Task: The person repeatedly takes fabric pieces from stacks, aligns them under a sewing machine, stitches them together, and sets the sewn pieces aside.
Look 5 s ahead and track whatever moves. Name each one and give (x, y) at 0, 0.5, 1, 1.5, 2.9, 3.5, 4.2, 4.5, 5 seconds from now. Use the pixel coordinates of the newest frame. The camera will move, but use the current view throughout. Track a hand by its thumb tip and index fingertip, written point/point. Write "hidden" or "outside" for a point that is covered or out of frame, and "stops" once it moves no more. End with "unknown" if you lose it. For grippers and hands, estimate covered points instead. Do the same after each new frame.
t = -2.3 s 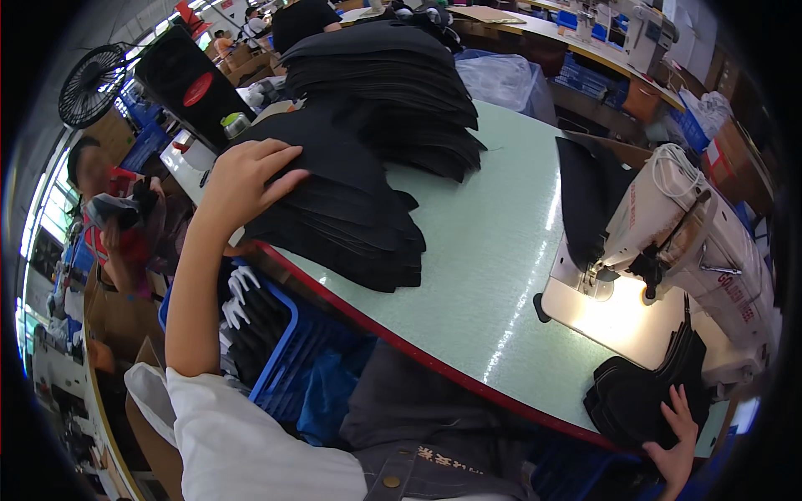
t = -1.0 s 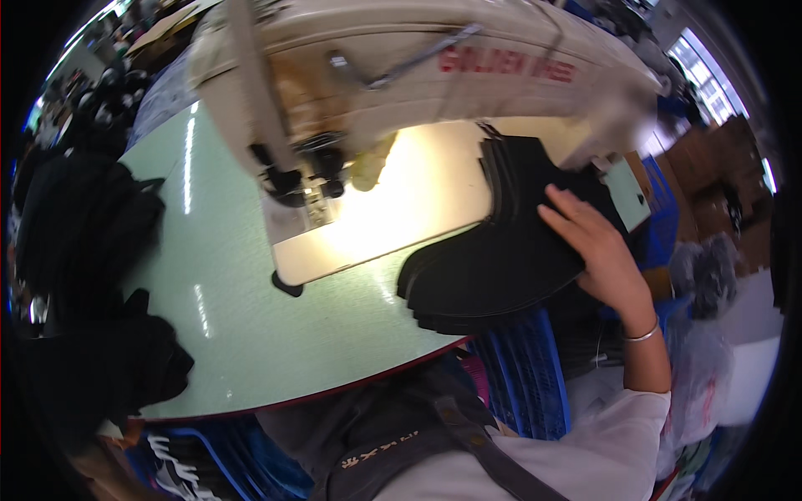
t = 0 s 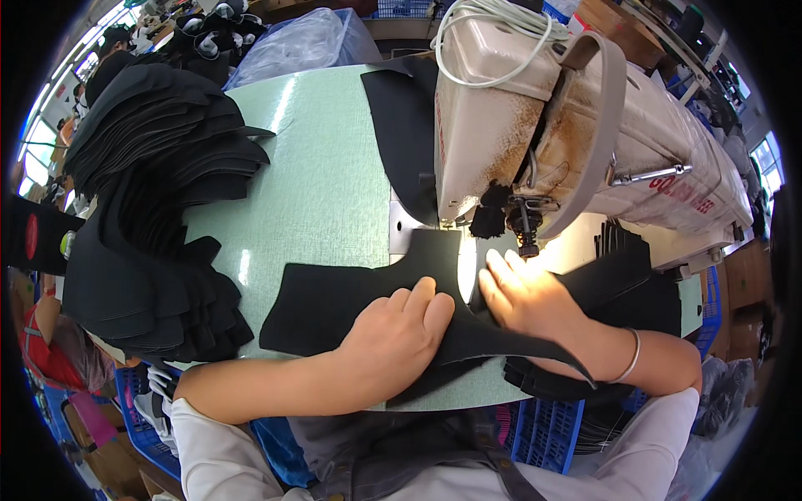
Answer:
black fabric piece: (370, 291) (364, 288) (349, 298) (350, 296) (344, 285) (400, 248) (391, 228) (389, 210) (391, 199)
black fabric piece: (570, 294) (567, 299) (561, 302) (548, 300) (545, 293) (482, 261) (472, 253) (491, 282) (485, 279)
left hand: (411, 343)/(428, 315) (410, 329)/(428, 302) (422, 329)/(442, 279) (424, 335)/(446, 278) (424, 331)/(443, 269) (400, 321)/(439, 273) (382, 304)/(436, 275) (366, 291)/(427, 275) (392, 286)/(439, 263)
right hand: (510, 316)/(487, 273) (504, 331)/(474, 276) (492, 328)/(470, 275) (486, 323)/(466, 276) (480, 316)/(459, 266) (485, 334)/(460, 276) (499, 303)/(486, 291) (506, 283)/(494, 268) (498, 283)/(487, 265)

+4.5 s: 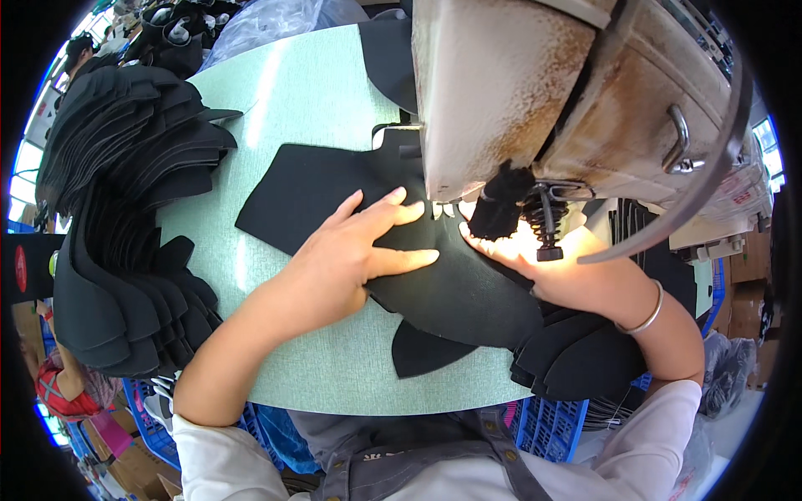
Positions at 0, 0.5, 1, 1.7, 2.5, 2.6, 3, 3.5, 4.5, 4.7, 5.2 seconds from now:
black fabric piece: (373, 188) (374, 177) (370, 162) (379, 142) (391, 146) (389, 144) (387, 131) (382, 113) (382, 102) (378, 93) (378, 93)
black fabric piece: (495, 266) (489, 264) (491, 254) (481, 256) (466, 252) (467, 251) (463, 237) (460, 215) hidden hidden hidden
left hand: (353, 281)/(422, 261) (382, 275)/(435, 247) (386, 262)/(434, 232) (394, 252)/(434, 227) (411, 276)/(429, 255) (409, 272)/(425, 255) (402, 258)/(423, 243) (398, 240)/(421, 224) (402, 240)/(419, 214) (303, 383)/(315, 337) (120, 370)/(80, 309)
right hand: (512, 267)/(498, 250) (503, 268)/(490, 248) (526, 242)/(525, 226) (503, 245)/(478, 212) (503, 272)/(470, 245) (500, 266)/(472, 246) (494, 237)/(488, 228) (505, 239)/(505, 233) (502, 235)/(509, 230) (573, 315)/(571, 264) (617, 395)/(633, 316)

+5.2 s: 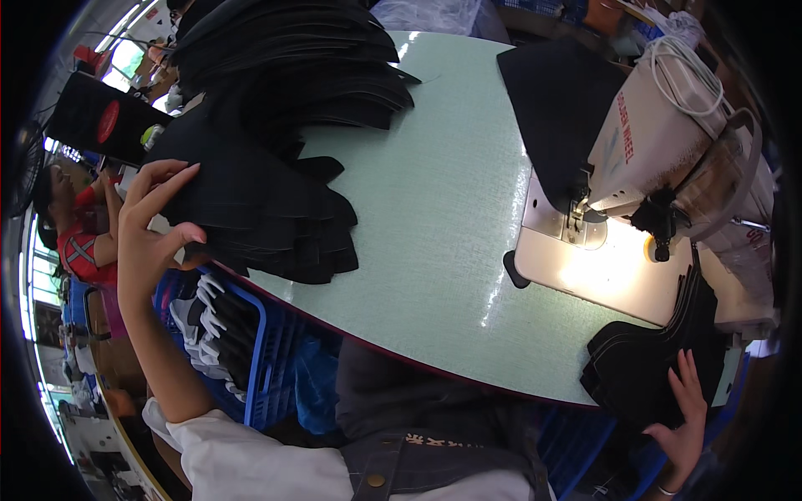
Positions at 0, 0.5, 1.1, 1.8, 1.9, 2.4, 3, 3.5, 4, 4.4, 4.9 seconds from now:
black fabric piece: (232, 175) (225, 174) (514, 250) (524, 240) (515, 241) (520, 253) (521, 255) (519, 249) (521, 248) (528, 219) (528, 204)
black fabric piece: (654, 369) (670, 384) (644, 279) (647, 304) (646, 302) (629, 297) (625, 296) (630, 289) (627, 285) (604, 264) (604, 260)
left hand: (211, 244)/(189, 171) (159, 189)/(167, 145) (470, 332)/(530, 282) (503, 305)/(544, 277) (505, 311)/(539, 276) (497, 327)/(551, 265) (499, 333)/(554, 267) (502, 316)/(557, 254) (494, 316)/(555, 259) (513, 292)/(557, 256) (517, 291)/(570, 255)
right hand: (641, 434)/(673, 370) (692, 383)/(717, 346) (611, 325)/(614, 310) (583, 314)/(588, 298) (583, 316)/(586, 288) (575, 327)/(579, 295) (571, 331)/(575, 298) (576, 316)/(576, 284) (578, 312)/(577, 283) (586, 300)/(580, 271) (593, 294)/(585, 261)

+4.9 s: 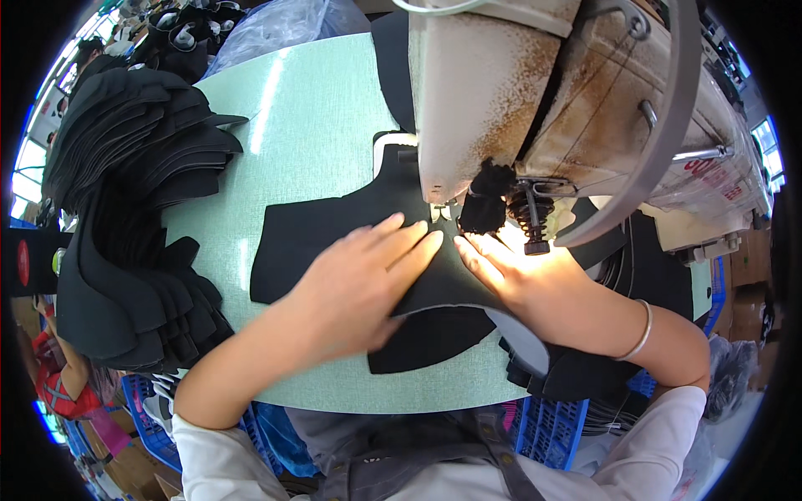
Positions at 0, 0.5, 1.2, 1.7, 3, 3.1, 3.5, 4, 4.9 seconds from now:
black fabric piece: (370, 219) (361, 197) (370, 176) (377, 172) (387, 153) (385, 143) (382, 128) (380, 120) (378, 105)
black fabric piece: (482, 250) (492, 273) (489, 272) (473, 277) (461, 255) (461, 245) (457, 225) (460, 208) hidden
left hand: (403, 307)/(446, 251) (355, 280)/(419, 263) (369, 268)/(430, 250) (382, 276)/(431, 252) (405, 272)/(423, 257) (403, 265)/(423, 251) (396, 241)/(418, 231) (400, 236)/(419, 217) outside
right hand: (493, 282)/(469, 250) (502, 259)/(485, 241) (518, 259)/(474, 233) (501, 271)/(463, 240) (496, 265)/(473, 243) (494, 256)/(471, 238) (495, 248)/(467, 220) (486, 236)/(459, 220) (629, 356)/(631, 310)

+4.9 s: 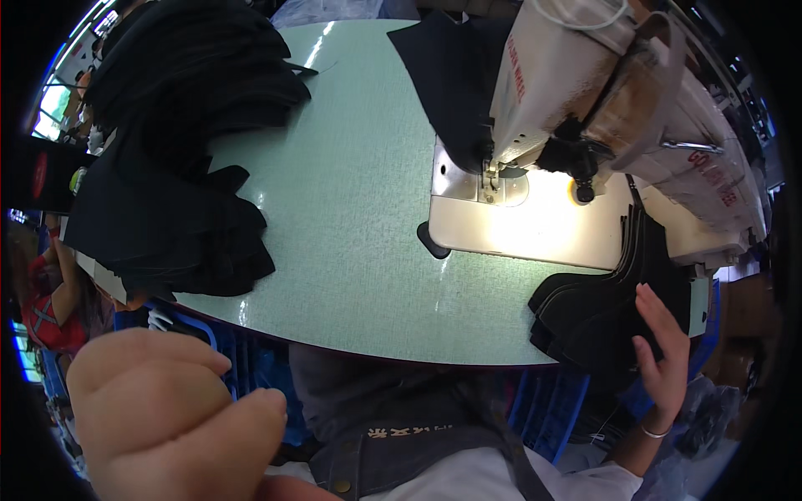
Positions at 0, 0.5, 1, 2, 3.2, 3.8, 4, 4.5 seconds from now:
black fabric piece: (132, 207) (132, 207) (134, 195) (423, 234) (444, 246) (443, 239) (443, 241) (444, 233)
black fabric piece: (620, 319) (615, 313) (621, 308) (576, 264) (537, 251) (536, 241) (537, 241) (528, 234)
left hand: (313, 486)/(241, 419) outside (138, 265)/(115, 200) (377, 313)/(459, 257) (429, 307)/(479, 229) (447, 300)/(483, 228) (448, 301)/(485, 231) (435, 292)/(483, 215)
right hand: (633, 341)/(638, 298) (606, 384)/(633, 311) (647, 336)/(653, 290) (513, 285)/(520, 274) (516, 293)/(505, 253) (515, 285)/(505, 245) (517, 289)/(506, 248) (520, 275)/(506, 235)

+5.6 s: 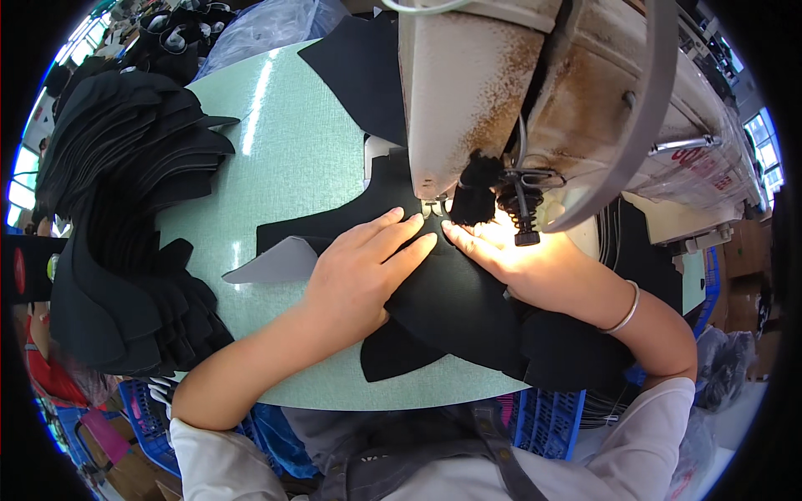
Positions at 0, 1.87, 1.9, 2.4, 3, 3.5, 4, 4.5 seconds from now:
black fabric piece: (376, 225) (360, 177) (361, 174) (367, 167) (373, 165) (377, 158) (377, 139) (376, 123)
black fabric piece: (482, 244) (474, 262) (474, 260) (466, 267) (457, 273) (450, 254) (449, 237) (448, 219)
left hand: (398, 286)/(433, 237) (368, 270)/(419, 244) (362, 269)/(415, 246) (379, 273)/(420, 242) (395, 272)/(433, 247) (403, 275)/(423, 252) (394, 255)/(413, 241) (392, 236)/(409, 228)
right hand: (494, 266)/(460, 234) (506, 259)/(480, 238) (504, 257)/(489, 242) (491, 260)/(492, 249) (495, 271)/(456, 248) (487, 276)/(456, 251) (488, 252)/(475, 237) (490, 240)/(495, 236)

